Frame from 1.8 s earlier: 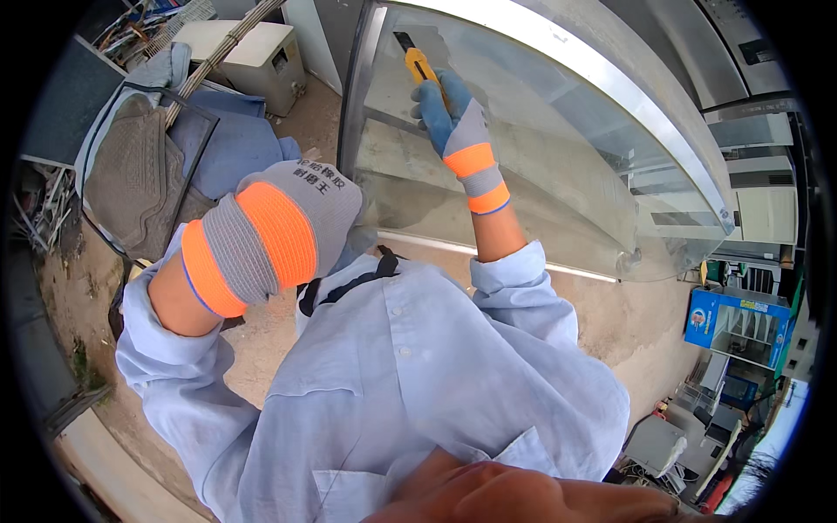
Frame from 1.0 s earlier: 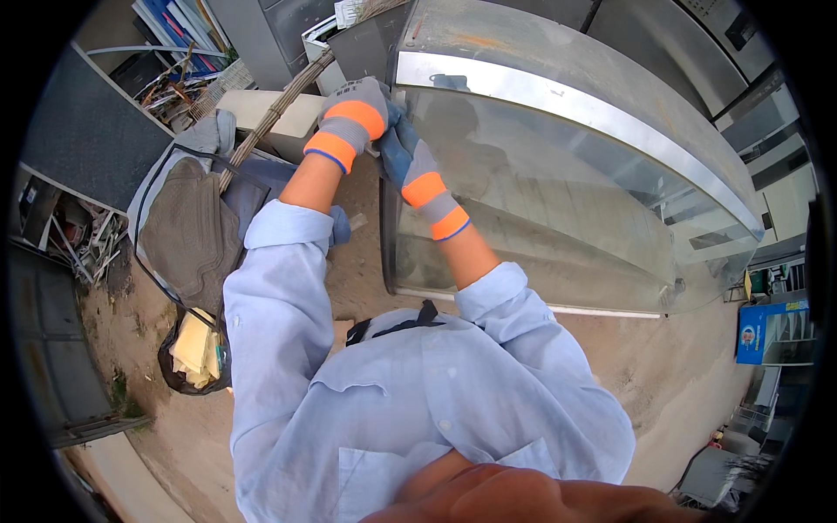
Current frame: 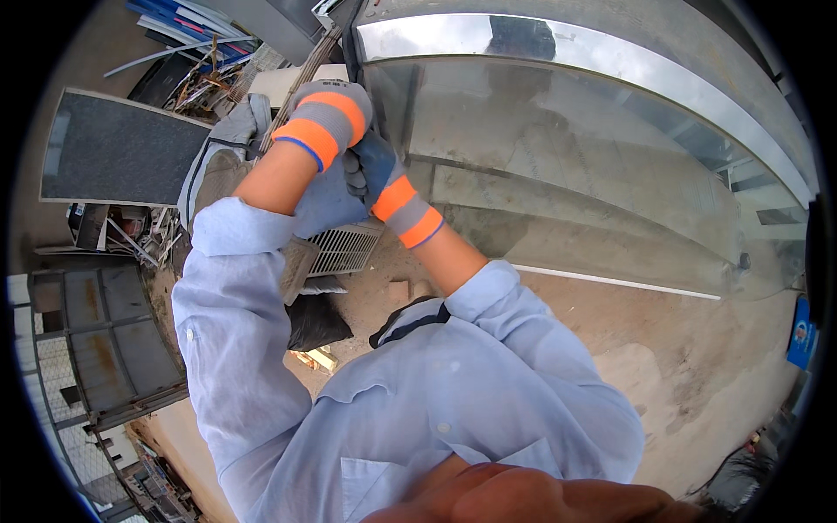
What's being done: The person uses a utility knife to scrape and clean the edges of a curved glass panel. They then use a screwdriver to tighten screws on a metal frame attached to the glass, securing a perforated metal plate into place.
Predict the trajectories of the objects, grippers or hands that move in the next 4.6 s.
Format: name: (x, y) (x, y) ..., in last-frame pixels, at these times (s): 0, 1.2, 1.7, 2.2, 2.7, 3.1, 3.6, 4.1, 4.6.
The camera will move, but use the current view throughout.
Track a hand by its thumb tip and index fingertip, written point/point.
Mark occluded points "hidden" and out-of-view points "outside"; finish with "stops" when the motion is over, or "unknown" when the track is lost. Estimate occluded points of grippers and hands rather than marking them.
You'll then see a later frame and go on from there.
left hand: (345, 123)/(339, 112) (358, 184)/(358, 177) (381, 206)/(375, 201) (388, 226)/(384, 223) (395, 240)/(391, 236) (402, 248)/(398, 244) (410, 249)/(403, 260) (416, 249)/(407, 264) (421, 257)/(415, 271)
right hand: (350, 128)/(348, 145) (366, 192)/(371, 210) (383, 221)/(380, 235) (392, 239)/(383, 240) (398, 248)/(390, 246) (403, 263)/(395, 251) (409, 267)/(402, 248) (412, 269)/(404, 253) (420, 275)/(412, 264)

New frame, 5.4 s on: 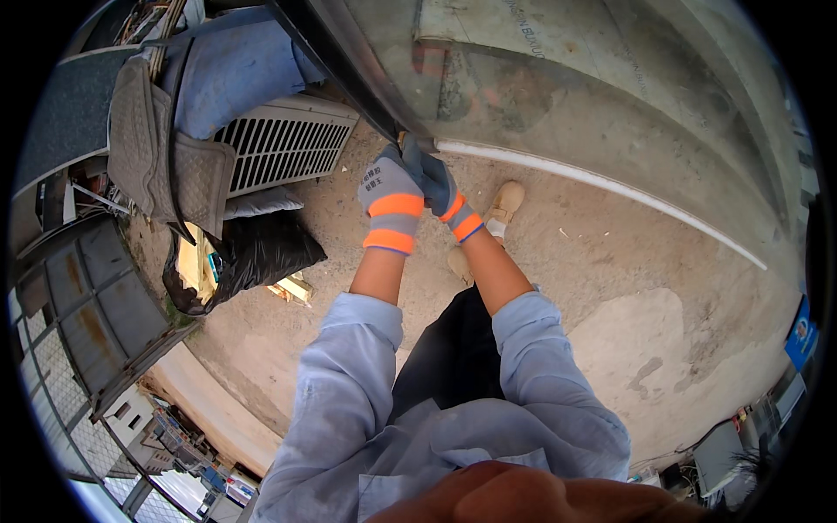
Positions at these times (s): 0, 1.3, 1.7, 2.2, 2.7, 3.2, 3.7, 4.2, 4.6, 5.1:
yellow utility knife: (402, 139) (415, 147) (418, 151) (426, 152) (427, 154) (429, 154) (430, 157) hidden hidden hidden
left hand: (413, 142)/(401, 163) (425, 150)/(424, 166) (428, 152)/(426, 165) (432, 155)/(427, 166) (435, 154)/(431, 165) (438, 155)/(435, 160) (439, 160)/(426, 164) (435, 168)/(428, 171) (438, 168)/(423, 176) (413, 125)/(399, 120)
right hand: (405, 172)/(397, 147) (419, 173)/(409, 174) (420, 176)/(414, 174) (423, 172)/(416, 171) (427, 175)/(420, 171) (428, 175)/(425, 170) (431, 175)/(428, 173) (417, 196)/(424, 174) (420, 186)/(418, 173) (418, 161)/(423, 158)

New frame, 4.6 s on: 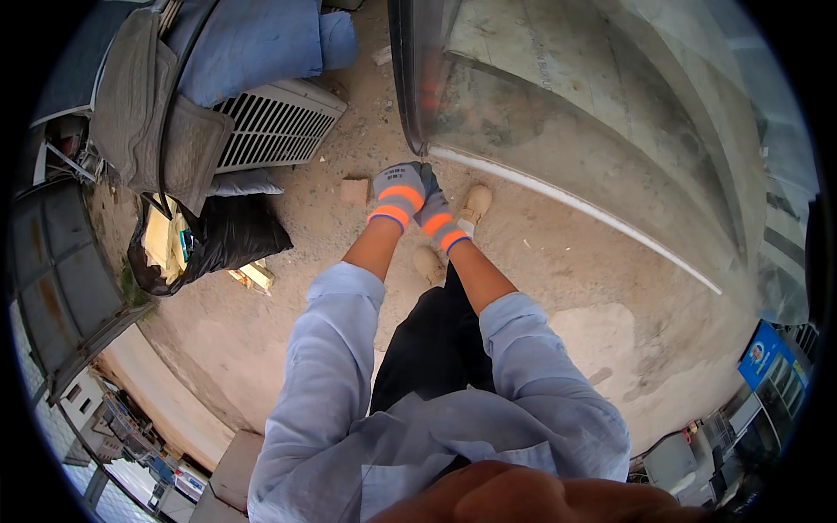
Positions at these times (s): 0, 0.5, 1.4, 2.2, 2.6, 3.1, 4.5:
yellow utility knife: hidden hidden (424, 171) (426, 170) (424, 172) (421, 173) (393, 144)
left hand: (431, 170)/(414, 175) (428, 128)/(412, 120) (425, 188)/(417, 211) (428, 187)/(415, 203) (428, 192)/(416, 206) (426, 189)/(416, 206) (397, 158)/(374, 172)
right hand: (408, 184)/(408, 171) (410, 160)/(414, 158) (432, 155)/(421, 160) (431, 156)/(423, 164) (427, 156)/(418, 166) (425, 154)/(413, 161) (408, 126)/(385, 135)

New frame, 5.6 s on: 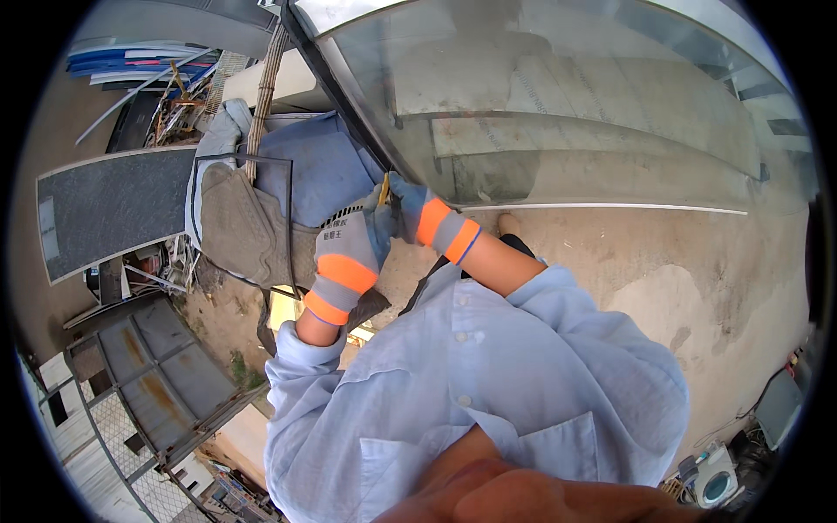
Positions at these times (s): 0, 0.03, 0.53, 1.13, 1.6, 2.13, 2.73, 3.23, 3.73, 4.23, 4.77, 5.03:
yellow utility knife: (385, 192) (383, 190) (371, 92) (369, 98) (374, 122) (402, 191) (442, 263) (329, 18) (324, 21) (397, 118) (399, 70) (380, 67)
left hand: (381, 217)/(377, 219) (381, 217)/(377, 219) (395, 143)/(415, 154) (352, 104)/(369, 112) (358, 119)/(367, 129) (391, 181)/(394, 203) (429, 256)/(439, 271) (414, 234)/(437, 243) (415, 237)/(438, 242) (383, 143)/(418, 137) (378, 62)/(392, 53) (364, 62)/(381, 58)
right hand: (391, 170)/(375, 187) (389, 164)/(372, 180) (366, 104)/(374, 101) (339, 65)/(361, 60) (348, 77)/(370, 73) (391, 145)/(404, 141) (437, 236)/(445, 233) (347, 46)/(348, 5) (343, 57)/(349, 21) (410, 146)/(426, 119) (415, 78)/(407, 99) (390, 70)/(389, 90)

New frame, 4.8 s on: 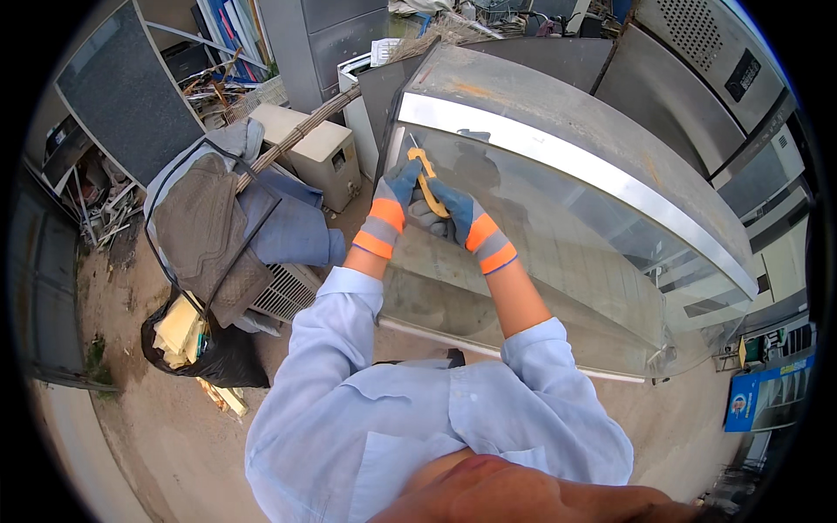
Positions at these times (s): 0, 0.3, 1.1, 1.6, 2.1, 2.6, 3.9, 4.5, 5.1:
yellow utility knife: (424, 173) (413, 165) (413, 163) (421, 167) (448, 175) (492, 188) (624, 243) (644, 254) (674, 269)
left hand: (415, 161)/(422, 162) (406, 156)/(413, 161) (410, 156)/(416, 165) (418, 165)/(419, 177) (438, 176)/(430, 186) (488, 190)/(482, 202) (626, 243)/(610, 252) (649, 253)/(635, 265) (678, 266)/(668, 274)
right hand: (434, 180)/(418, 192) (420, 169)/(409, 182) (421, 168)/(411, 183) (431, 175)/(416, 190) (461, 186)/(442, 200) (505, 201)/(484, 213) (629, 256)/(614, 264) (649, 265)/(633, 272) (679, 276)/(665, 286)

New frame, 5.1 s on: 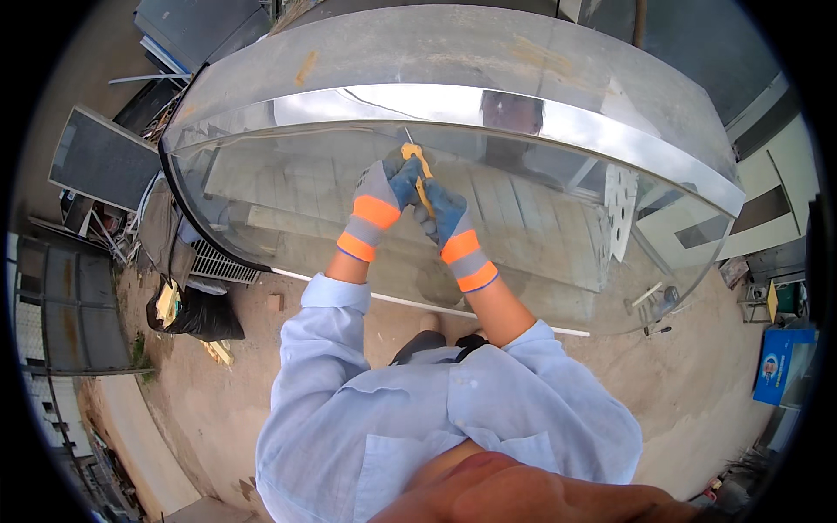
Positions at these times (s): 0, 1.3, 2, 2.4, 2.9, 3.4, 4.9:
yellow utility knife: (418, 165) (563, 185) (628, 204) (655, 214) (683, 224) (697, 229) (704, 234)
left hand: (418, 159)/(418, 175) (564, 182)/(554, 199) (634, 204)/(620, 220) (662, 215)/(647, 229) (689, 227)/(673, 237) (705, 233)/(688, 243) (711, 238)/(691, 239)
right hand: (430, 175)/(411, 195) (577, 200)/(557, 218) (637, 223)/(618, 231) (663, 233)/(644, 238) (688, 242)/(672, 246) (699, 248)/(685, 251) (705, 252)/(689, 249)

